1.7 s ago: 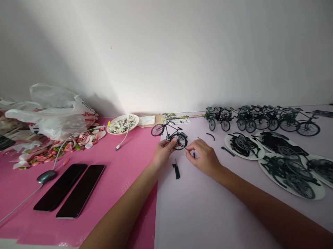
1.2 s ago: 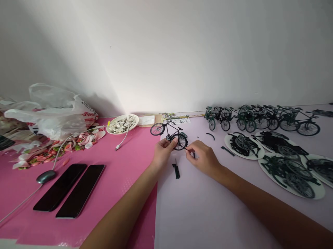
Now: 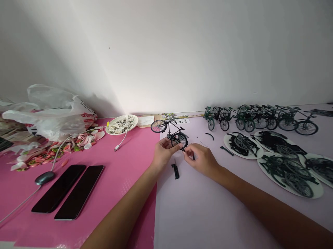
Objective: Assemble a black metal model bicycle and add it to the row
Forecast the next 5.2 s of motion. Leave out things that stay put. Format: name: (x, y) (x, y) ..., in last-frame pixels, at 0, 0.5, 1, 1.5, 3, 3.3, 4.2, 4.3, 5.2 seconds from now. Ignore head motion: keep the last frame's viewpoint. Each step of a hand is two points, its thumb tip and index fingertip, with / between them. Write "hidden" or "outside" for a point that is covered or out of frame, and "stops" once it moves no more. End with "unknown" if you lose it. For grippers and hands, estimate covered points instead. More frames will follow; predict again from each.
black model bicycle: (170, 131) (177, 133) (184, 137) (185, 137) (167, 132) (162, 133) (166, 134) stops
left hand: (185, 145)/(176, 144) (190, 152)/(183, 147) (195, 156)/(189, 153) (195, 157)/(189, 157) (181, 142)/(176, 143) (178, 140)/(175, 142) (181, 143)/(177, 143) stops
right hand: (186, 154)/(187, 155) (189, 145)/(194, 140) (188, 143)/(189, 145) (188, 144)/(190, 145) (206, 135)/(202, 136) (194, 140)/(190, 142) (187, 144)/(186, 144) stops

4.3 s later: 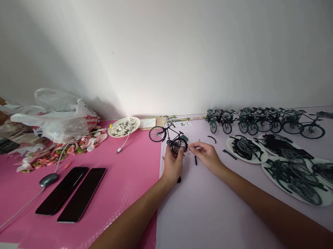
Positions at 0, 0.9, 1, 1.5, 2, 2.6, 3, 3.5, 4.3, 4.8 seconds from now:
right hand: (189, 147)/(188, 147) (190, 146)/(189, 148) (190, 147)/(189, 148) (190, 147)/(189, 148) (190, 147)/(190, 150) (188, 149)/(189, 146) (188, 154)/(186, 153) (189, 149)/(187, 151) stops

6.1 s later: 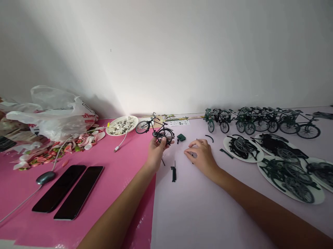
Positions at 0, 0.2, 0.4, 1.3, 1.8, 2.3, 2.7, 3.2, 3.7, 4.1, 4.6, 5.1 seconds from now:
black model bicycle: (155, 129) (158, 129) (160, 130) (172, 136) (173, 136) (173, 135) (174, 135) (173, 135) stops
left hand: (168, 135)/(165, 137) (171, 137)/(168, 138) (173, 138)/(171, 138) (186, 146)/(182, 148) (187, 147)/(182, 149) (187, 147)/(183, 147) (187, 148)/(184, 147) (186, 147)/(183, 147) (186, 146)/(183, 148) (185, 146)/(182, 149) stops
right hand: (186, 152)/(186, 154) (186, 152)/(185, 155) (186, 151)/(185, 153) (187, 148)/(186, 150) (186, 149)/(186, 151) (186, 148)/(187, 152) (186, 148)/(186, 151) (186, 149)/(186, 150) (187, 149)/(185, 151) (187, 151)/(182, 151) (188, 151)/(181, 152) (188, 151)/(180, 150)

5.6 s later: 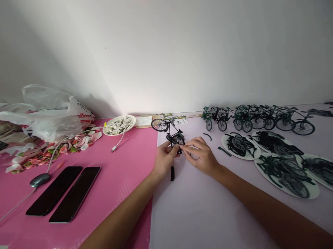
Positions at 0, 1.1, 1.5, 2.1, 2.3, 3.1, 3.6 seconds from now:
black model bicycle: (169, 131) (163, 131) (163, 131) (167, 132) (168, 132) (175, 134) (180, 133)
small black-handled screwdriver: hidden (187, 153) (192, 146) (188, 147) (188, 146) (190, 141) (196, 141)
left hand: (182, 144)/(179, 147) (175, 142)/(173, 142) (175, 142)/(173, 142) (178, 144)/(175, 145) (178, 144)/(176, 144) (185, 147)/(184, 147) unknown
right hand: (185, 150)/(178, 149) (185, 152)/(187, 154) (187, 145)/(187, 147) (185, 147)/(184, 148) (185, 147)/(185, 148) (187, 142)/(186, 143) (190, 139)/(192, 145)

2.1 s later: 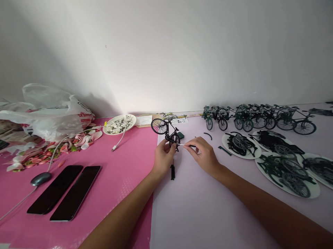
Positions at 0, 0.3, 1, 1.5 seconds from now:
black model bicycle: (167, 131) (168, 131) (175, 133) (180, 132)
small black-handled screwdriver: (188, 146) (188, 145) (191, 140) (196, 140)
left hand: (178, 143)/(175, 144) (178, 144)/(176, 143) (186, 146)/(184, 146) unknown
right hand: (186, 147)/(185, 147) (186, 146)/(185, 147) (187, 141)/(186, 143) (191, 138)/(192, 144)

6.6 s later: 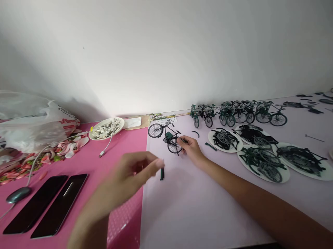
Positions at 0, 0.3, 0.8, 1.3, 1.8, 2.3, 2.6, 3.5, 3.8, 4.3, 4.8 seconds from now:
black model bicycle: (165, 136) (167, 134) (163, 138) (151, 137) (151, 140) (152, 140) stops
small black-handled screwdriver: (184, 141) (185, 140) (182, 142) (180, 139) (175, 147) stops
left hand: (163, 162)/(156, 170) (176, 149)/(171, 150) (177, 151)/(175, 145) (166, 144)/(164, 144) (165, 146)/(164, 146) stops
right hand: (176, 139)/(178, 143) (178, 138)/(180, 143) (175, 142)/(177, 145) (176, 142)/(177, 144) (173, 147)/(171, 147) stops

